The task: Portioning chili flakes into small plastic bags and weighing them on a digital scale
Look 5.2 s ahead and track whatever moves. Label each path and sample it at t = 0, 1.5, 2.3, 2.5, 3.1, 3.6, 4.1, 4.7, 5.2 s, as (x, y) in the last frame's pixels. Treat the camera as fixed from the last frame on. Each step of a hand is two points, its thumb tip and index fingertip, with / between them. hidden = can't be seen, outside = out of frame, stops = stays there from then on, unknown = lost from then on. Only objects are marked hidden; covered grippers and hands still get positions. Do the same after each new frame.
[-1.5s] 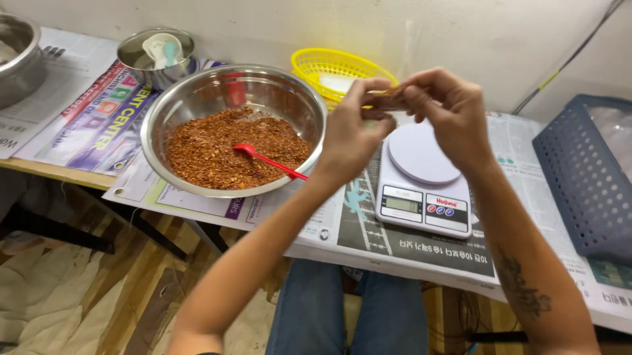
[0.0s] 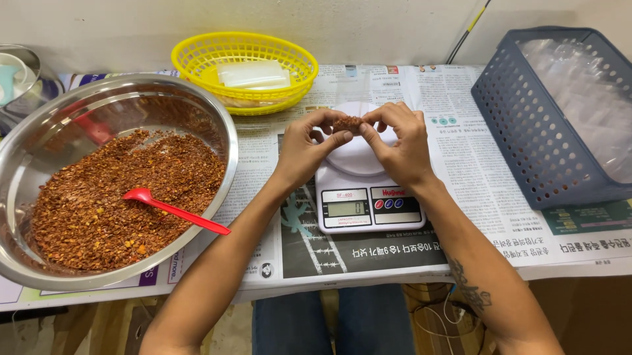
small clear plastic bag of chili flakes: (349, 120) (355, 116) (355, 123) (350, 120) (354, 121) (350, 125) (356, 130) (361, 140) (361, 146)
left hand: (354, 134)/(346, 116) (351, 125)/(351, 119) (353, 135)/(348, 122) (347, 129)/(344, 121) (351, 132)/(350, 126) (353, 140)/(347, 134) (349, 132)/(349, 130) (332, 120)/(330, 119) (325, 115)/(328, 112)
right hand: (361, 123)/(360, 124) (353, 130)/(359, 119) (355, 130)/(359, 123) (347, 142)/(362, 103) (350, 136)/(361, 115) (357, 134)/(361, 129) (356, 144)/(359, 124) (367, 130)/(374, 105) (390, 101)/(398, 117)

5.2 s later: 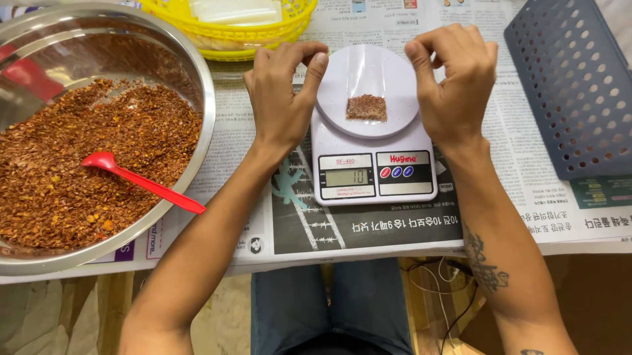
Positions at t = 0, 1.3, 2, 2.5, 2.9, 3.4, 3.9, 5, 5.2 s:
small clear plastic bag of chili flakes: (366, 99) (366, 99) (366, 99) (371, 101) (373, 99) (373, 99) (373, 99) (359, 109) (325, 199)
left hand: (323, 57)/(327, 54) (334, 69)/(335, 42) (353, 90)/(344, 64) (364, 100)/(349, 54) (365, 99)/(350, 57) (358, 78)/(346, 56) (356, 76)/(346, 55) (383, 111)/(375, 91) (360, 201)/(358, 190)
right hand: (409, 38)/(417, 61) (425, 38)/(409, 66) (393, 60)/(396, 67) (384, 73)/(397, 54) (387, 74)/(399, 52) (401, 59)/(413, 53) (405, 52)/(414, 57) (379, 78)/(377, 65) (357, 25)/(331, 54)

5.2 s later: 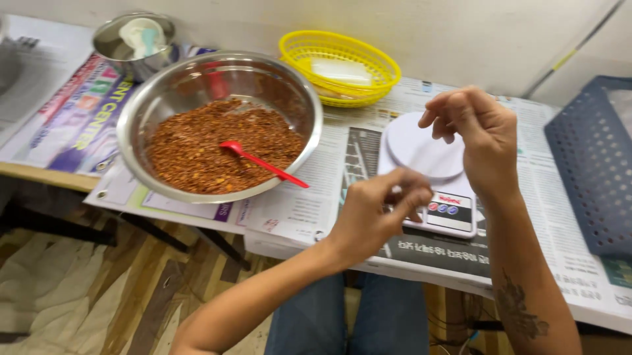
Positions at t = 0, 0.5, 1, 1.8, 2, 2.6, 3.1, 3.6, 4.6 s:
small clear plastic bag of chili flakes: (405, 193) (193, 94) (213, 99) (212, 113) (214, 113) (220, 113) (167, 98) (181, 88) (447, 123)
red plastic spoon: (263, 164) (250, 155) (323, 126) (256, 92) (264, 97) (275, 99) (290, 82) (248, 161) (270, 164)
left hand: (433, 195)/(431, 189) (205, 107)/(191, 95) (219, 125)/(219, 105) (224, 132)/(225, 117) (223, 135)/(225, 120) (222, 132)/(227, 116) (183, 103)/(178, 94) (202, 105)/(199, 86) (441, 126)/(441, 110)
right hand: (451, 93)/(428, 106) (257, 169)/(268, 161) (347, 117)/(337, 123) (271, 71)/(269, 87) (275, 83)/(274, 90) (295, 93)/(289, 97) (317, 87)/(308, 83) (261, 172)/(264, 160) (450, 133)/(456, 111)

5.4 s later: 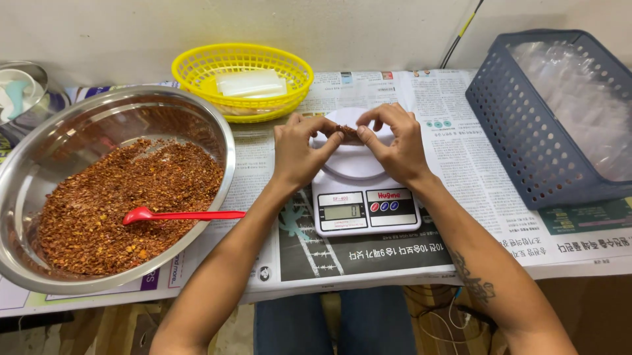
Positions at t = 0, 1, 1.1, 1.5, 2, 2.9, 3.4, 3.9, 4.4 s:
small clear plastic bag of chili flakes: (349, 131) (349, 134) (353, 137) (357, 141) (354, 150) (354, 150) (354, 150) (351, 133) (229, 187)
left hand: (342, 136)/(341, 133) (347, 134)/(343, 128) (350, 137)/(344, 127) (328, 122)/(334, 125) (326, 116)/(327, 111) (321, 123)/(330, 120) (347, 141)/(339, 124) (350, 126)/(335, 96) (245, 199)/(256, 178)
right hand: (361, 127)/(360, 124) (349, 137)/(357, 123) (353, 128)/(358, 118) (366, 132)/(371, 106) (371, 116)/(376, 129) (380, 111)/(381, 123) (363, 133)/(368, 125) (360, 124)/(367, 106) (294, 115)/(290, 76)

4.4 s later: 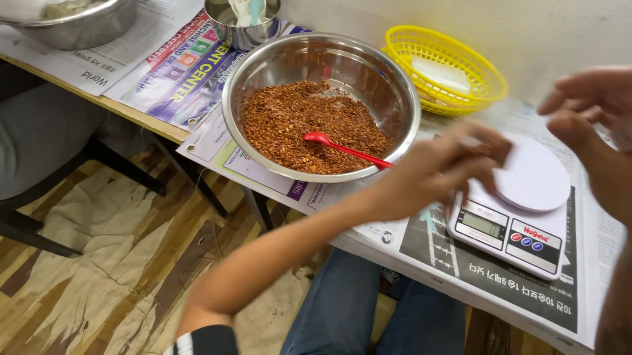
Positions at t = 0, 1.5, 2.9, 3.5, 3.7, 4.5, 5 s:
small clear plastic bag of chili flakes: (489, 150) (311, 64) (315, 73) (312, 70) (293, 56) (281, 40) (283, 46)
red plastic spoon: (349, 150) (367, 32) (375, 55) (394, 41) (405, 41) (365, 88) (345, 124)
left hand: (490, 166)/(504, 154) (317, 86)/(320, 78) (316, 90)/(318, 88) (310, 82)/(312, 79) (297, 71)/(297, 68) (292, 56)/(294, 51) (293, 59)/(298, 54)
right hand: (549, 118)/(565, 84) (392, 3)/(378, 19) (393, 48)/(384, 46) (420, 37)/(413, 37) (431, 38)/(425, 37) (380, 88)/(374, 82) (359, 112)/(355, 113)

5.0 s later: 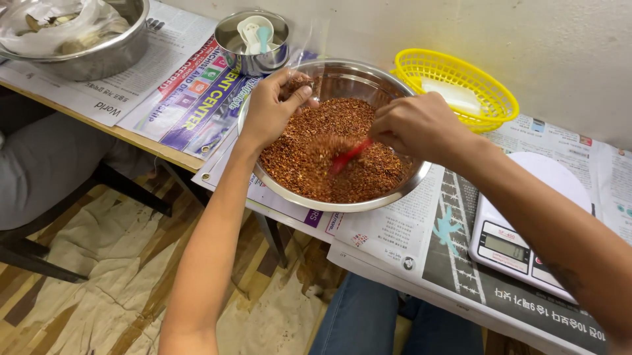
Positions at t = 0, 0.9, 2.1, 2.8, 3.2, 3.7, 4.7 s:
small clear plastic bag of chili flakes: (299, 78) (317, 85) (597, 159) (575, 176) (575, 171) (573, 167) (567, 169)
red plastic spoon: (359, 149) (364, 155) (375, 166) stops
left hand: (309, 89)/(313, 83) (321, 101)/(321, 87) (589, 163)/(588, 152) (569, 187)/(571, 162) (575, 177)/(571, 165) (570, 187)/(563, 171) (571, 174)/(561, 171)
right hand: (376, 138)/(370, 139) (378, 148)/(378, 155) (601, 175)/(623, 149) (599, 171)/(603, 169) (574, 179)/(599, 162) (572, 179)/(600, 164) (570, 179)/(574, 174)

